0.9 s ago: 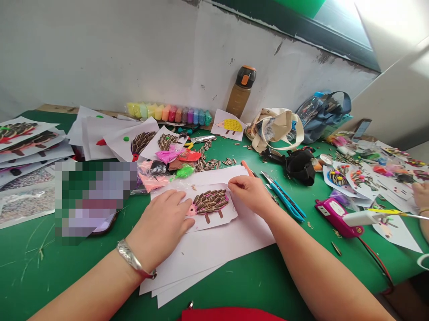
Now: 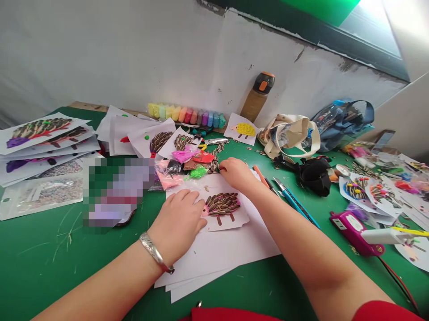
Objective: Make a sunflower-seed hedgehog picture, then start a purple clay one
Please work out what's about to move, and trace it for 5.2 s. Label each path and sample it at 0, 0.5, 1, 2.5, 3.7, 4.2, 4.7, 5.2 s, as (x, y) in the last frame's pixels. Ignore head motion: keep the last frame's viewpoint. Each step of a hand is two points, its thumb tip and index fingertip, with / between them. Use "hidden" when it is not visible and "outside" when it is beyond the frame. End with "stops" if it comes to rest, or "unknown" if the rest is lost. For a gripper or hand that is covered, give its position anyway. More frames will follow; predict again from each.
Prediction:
striped sunflower seed: hidden (228, 163) (242, 195) (240, 197) (237, 197) (237, 197) (237, 197) hidden
right hand: (225, 169)/(221, 174) (234, 165)/(230, 170) (248, 195)/(243, 198) (246, 196)/(245, 202) (246, 180)/(240, 188) (228, 169)/(224, 173) (253, 199)/(247, 199) (249, 199)/(243, 199)

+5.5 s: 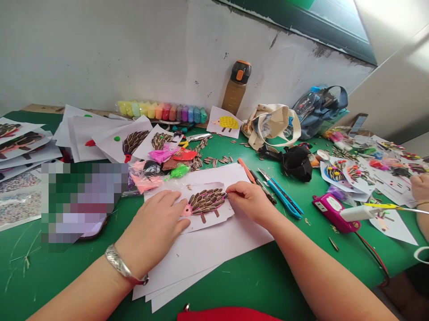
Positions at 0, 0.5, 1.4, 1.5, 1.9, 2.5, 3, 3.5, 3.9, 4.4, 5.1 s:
left hand: (185, 218)/(185, 210) (185, 218)/(185, 211) (185, 218)/(185, 211) (185, 217)/(185, 211) (185, 218)/(186, 211) (186, 218)/(185, 211) (185, 218)/(185, 212) (184, 217)/(185, 213) (188, 216)/(182, 219) (171, 188)/(175, 184) (169, 174)/(173, 176)
right hand: (231, 194)/(225, 197) (228, 196)/(222, 198) (230, 197)/(228, 205) (231, 196)/(228, 203) (229, 195)/(223, 200) (230, 198)/(224, 204) (226, 205)/(222, 214) (234, 193)/(228, 199) stops

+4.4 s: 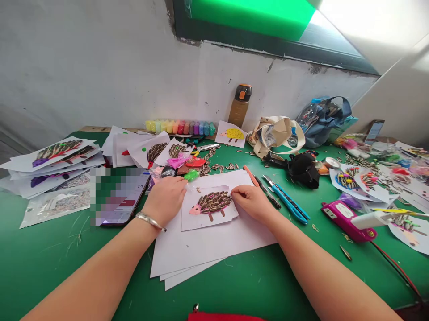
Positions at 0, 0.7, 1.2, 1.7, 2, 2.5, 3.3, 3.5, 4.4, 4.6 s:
small plastic bag of green clay: (192, 176) (192, 176) (192, 176) (192, 176) (192, 176) (192, 176) (197, 183) (198, 185) (195, 185) (195, 188)
striped sunflower seed: (198, 189) (198, 189) (198, 189) (196, 185) (210, 177) (212, 167) hidden hidden hidden hidden
left hand: (184, 188)/(188, 186) (183, 176)/(186, 178) (177, 171)/(181, 174) (179, 170)/(183, 174) (179, 171)/(183, 174) (181, 172)/(186, 176) (199, 183)/(200, 186) (200, 186)/(202, 187) (201, 186)/(199, 193) (200, 188)/(200, 194)
right hand: (236, 195)/(233, 202) (236, 195)/(232, 202) (228, 184)/(224, 190) (202, 185)/(200, 190) (208, 178)/(206, 182) (220, 169)/(215, 174) (208, 177)/(204, 173) (210, 177)/(207, 181) (203, 188)/(208, 194) (205, 190)/(207, 195)

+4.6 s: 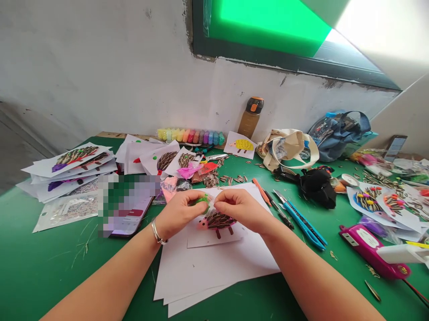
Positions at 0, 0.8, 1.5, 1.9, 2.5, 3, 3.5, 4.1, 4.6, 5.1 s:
small plastic bag of green clay: (204, 201) (203, 209) (201, 218) (202, 217) (202, 209) (204, 211) (205, 208) (204, 206) (208, 202) (203, 199)
left hand: (210, 204)/(210, 209) (212, 205)/(204, 216) (213, 210)/(205, 222) (217, 208)/(202, 220) (212, 195)/(201, 211) (209, 197)/(205, 212) (217, 202)/(211, 209) (216, 200)/(212, 207) (218, 194)/(211, 202) (211, 185)/(201, 202)
right hand: (216, 206)/(217, 211) (212, 202)/(223, 213) (220, 220)/(222, 224) (217, 212)/(228, 218) (217, 213)/(221, 221) (224, 215)/(224, 218) (218, 206)/(227, 215) (216, 203)/(224, 211) (215, 206)/(218, 211) (215, 198)/(213, 198)

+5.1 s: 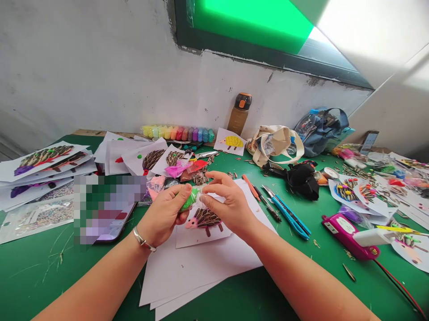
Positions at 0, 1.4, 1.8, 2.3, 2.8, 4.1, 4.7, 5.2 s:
left hand: (197, 184)/(188, 202) (197, 186)/(192, 204) (197, 186)/(193, 202) (200, 188)/(197, 203) (200, 188)/(197, 202) (202, 192)/(196, 199) (201, 192)/(195, 199) (199, 190)/(192, 198)
right hand: (202, 197)/(200, 197) (201, 202)/(189, 196) (199, 201)/(188, 196) (198, 209)/(196, 208) (201, 199)/(197, 198) (211, 193)/(209, 197) (207, 198)/(210, 201) (208, 195)/(210, 199)

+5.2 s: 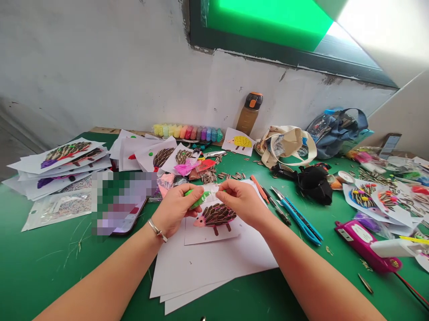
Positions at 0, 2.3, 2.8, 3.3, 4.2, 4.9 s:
small plastic bag of green clay: (198, 199) hidden (189, 191) stops
tiny piece of green clay: (219, 188) hidden hidden hidden (231, 194) (221, 205)

